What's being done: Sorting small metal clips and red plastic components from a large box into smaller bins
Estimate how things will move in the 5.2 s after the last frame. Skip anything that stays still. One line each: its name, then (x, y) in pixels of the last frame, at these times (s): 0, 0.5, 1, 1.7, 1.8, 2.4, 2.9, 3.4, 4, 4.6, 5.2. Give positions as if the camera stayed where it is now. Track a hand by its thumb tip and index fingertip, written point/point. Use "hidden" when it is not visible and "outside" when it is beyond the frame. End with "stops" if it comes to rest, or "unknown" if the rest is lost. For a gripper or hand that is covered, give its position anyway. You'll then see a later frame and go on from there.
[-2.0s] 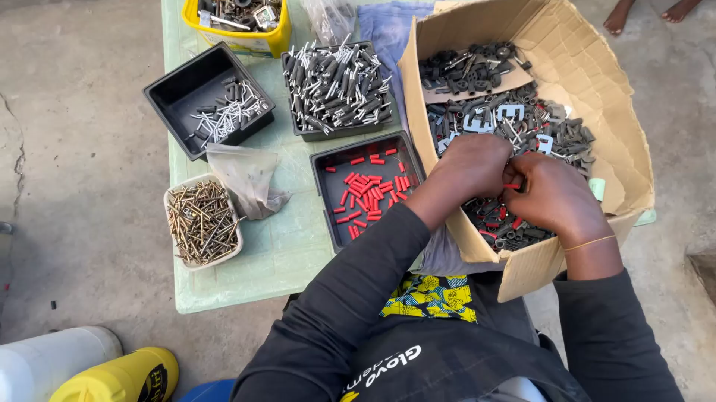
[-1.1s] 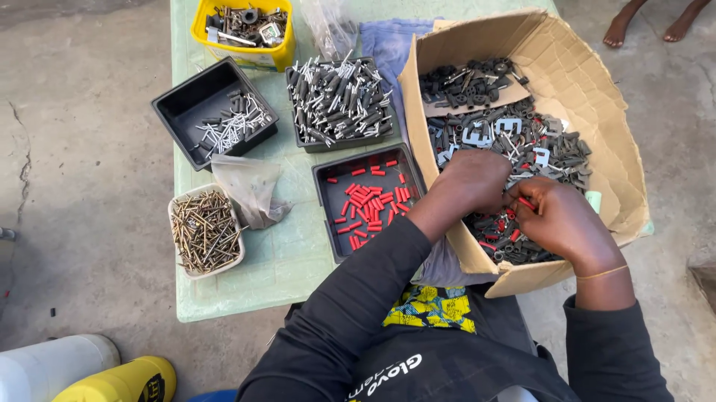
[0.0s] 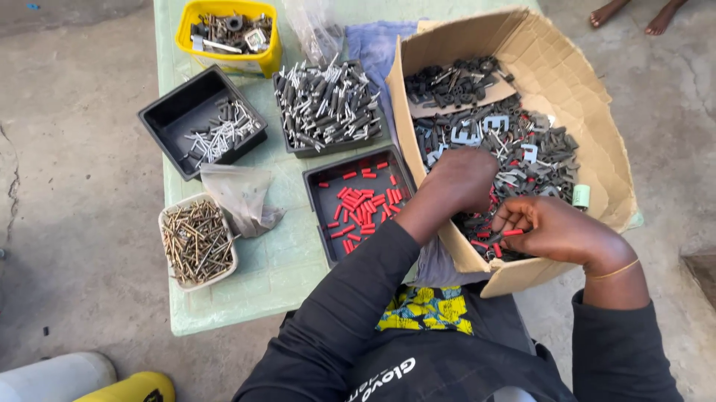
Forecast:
bunch of red plastic sleeves: (512, 232) (515, 199) (518, 164) (519, 202) (520, 200) (499, 142) (506, 177) (513, 208) (514, 169) (481, 154) hidden
left hand: (478, 197)/(477, 186) (492, 176)/(490, 161) (493, 170)/(500, 161) (487, 200)/(484, 186) (493, 195)/(489, 177) (498, 151)/(508, 146) (482, 197)/(489, 200) (486, 201)/(492, 193) (497, 189)/(511, 186) (503, 114)/(497, 136) (479, 114)/(488, 103)
right hand: (511, 240)/(493, 233) (497, 161)/(500, 146) (522, 154)/(521, 146) (531, 205)/(509, 194) (529, 202)/(511, 194) (537, 196)/(519, 179) (526, 210)/(504, 201) (504, 217)/(505, 213) (508, 178)/(497, 161) (522, 201)/(507, 177) (528, 156)/(518, 146)

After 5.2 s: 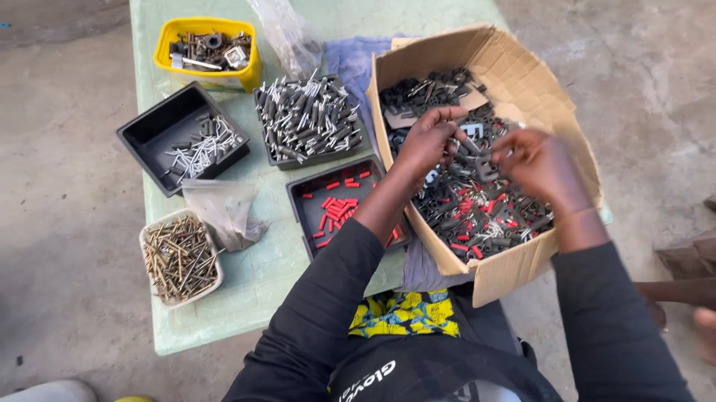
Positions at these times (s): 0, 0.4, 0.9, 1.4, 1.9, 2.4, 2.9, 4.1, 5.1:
left hand: (452, 123)/(461, 113) (459, 119)/(463, 109) (460, 121)/(465, 110) (457, 119)/(461, 110) (460, 114)/(464, 108) (461, 117)/(464, 113) (463, 121)/(471, 120) (454, 130)/(469, 140) (462, 121)/(477, 131)
right hand: (502, 163)/(491, 153) (501, 140)/(506, 125) (503, 120)/(503, 136) (514, 122)/(513, 119) (509, 139)/(512, 144) (496, 156)/(492, 151) (505, 150)/(510, 151) (485, 186)/(489, 181) (466, 220)/(468, 211)

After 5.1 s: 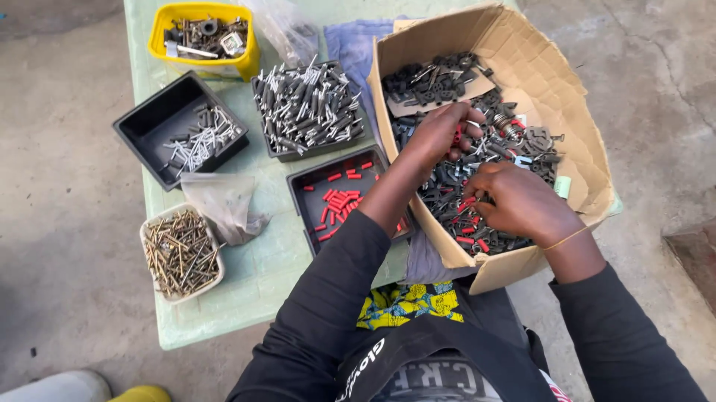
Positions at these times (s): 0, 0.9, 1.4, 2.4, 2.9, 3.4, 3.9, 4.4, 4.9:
bunch of red plastic sleeves: (458, 135) (463, 143) (465, 147) (347, 231) hidden hidden hidden hidden hidden
handful of red plastic sleeves: hidden hidden hidden hidden hidden (485, 196) (479, 203) (490, 188) (478, 210)
left hand: (468, 106)/(484, 117) (482, 127)/(484, 152) (479, 101)/(483, 136) (374, 219)/(361, 226) (479, 264)/(464, 237) (475, 256)/(459, 236) (472, 249)/(456, 236) (464, 243)/(457, 235) (462, 240)/(456, 234)
right hand: (472, 209)/(474, 200) (495, 155)/(495, 137) (487, 161)/(489, 152) (548, 201)/(519, 195) (471, 263)/(467, 188) (501, 191)/(494, 189) (487, 209)/(489, 202) (493, 198)/(488, 184) (458, 224)/(463, 223)

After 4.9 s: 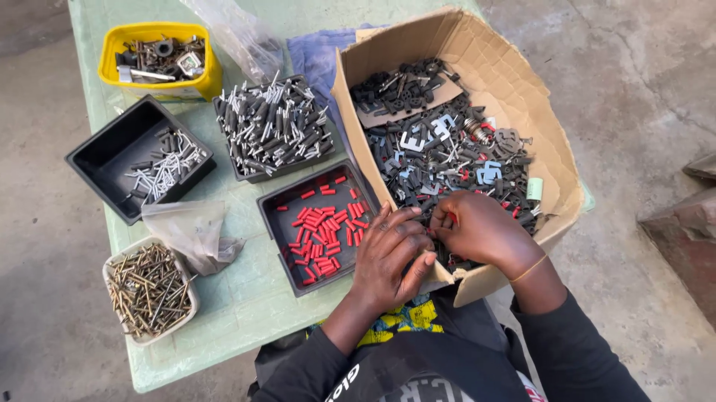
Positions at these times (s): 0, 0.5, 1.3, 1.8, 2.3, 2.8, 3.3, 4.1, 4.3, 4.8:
handful of red plastic sleeves: (453, 218) (458, 229) (467, 248) (476, 222) (486, 195) (504, 174) (536, 185) (515, 204) (510, 209) (498, 220)
right hand: (435, 234)/(440, 231) (438, 244)/(440, 235) (472, 252)/(477, 253) (465, 246)/(475, 248) (488, 186)/(479, 180) (473, 193)/(477, 185) (504, 192)/(508, 195) (493, 221)/(494, 227) (491, 225)/(489, 230) (484, 234)/(492, 231)

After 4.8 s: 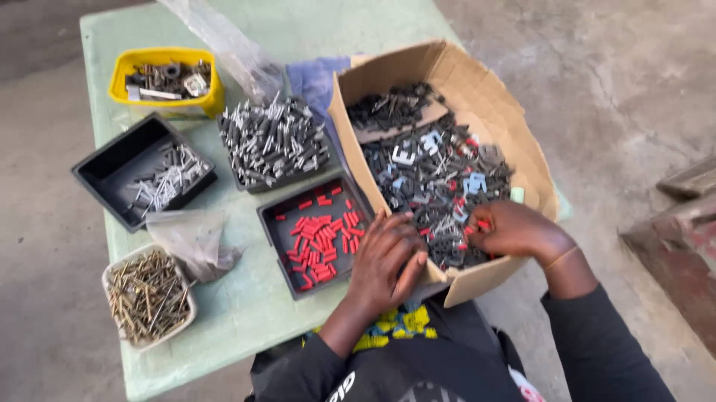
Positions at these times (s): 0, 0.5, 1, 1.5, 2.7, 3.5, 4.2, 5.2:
handful of red plastic sleeves: (483, 226) (484, 197) (470, 175) hidden hidden hidden hidden hidden
thin silver nail: hidden (469, 186) (476, 149) (521, 162) hidden hidden hidden hidden
left hand: (427, 255)/(423, 251) (429, 252)/(426, 251) (407, 185)/(421, 168) (286, 170)/(321, 207) (426, 154)/(426, 155) (457, 156)/(454, 116) (426, 132)/(428, 130) (428, 132)/(431, 129)
right hand: (471, 239)/(478, 236) (488, 189)/(470, 190) (484, 150)/(472, 148) (528, 171)/(520, 175) (466, 160)/(465, 157) (463, 129)/(471, 116) (485, 131)/(476, 122) (449, 147)/(450, 141)

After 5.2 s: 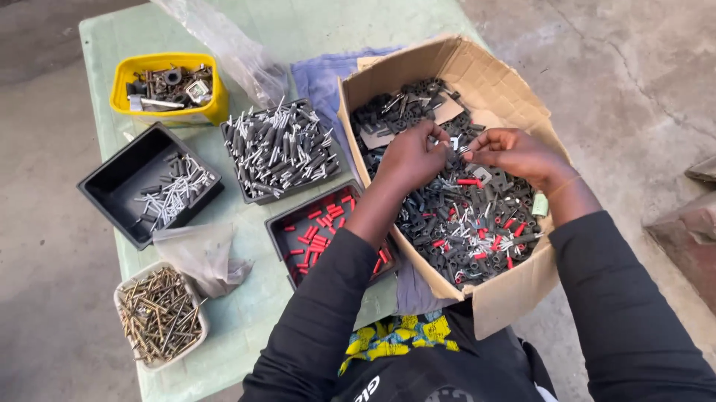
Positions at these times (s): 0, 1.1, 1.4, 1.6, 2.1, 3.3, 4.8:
small bunch of red plastic sleeves: (468, 154) (482, 143) (469, 156) (459, 145) hidden (441, 152) hidden
left hand: (443, 145)/(445, 141) (446, 162)/(447, 158) (448, 159)/(451, 156) (458, 137)/(454, 152) (442, 130)/(435, 149) (457, 156)/(451, 162) (449, 131)/(436, 156)
right hand: (465, 157)/(466, 151) (478, 179)/(475, 167) (469, 172)/(467, 159) (461, 162)/(460, 147) (474, 174)/(468, 169) (488, 160)/(478, 140) (474, 223)/(470, 217)

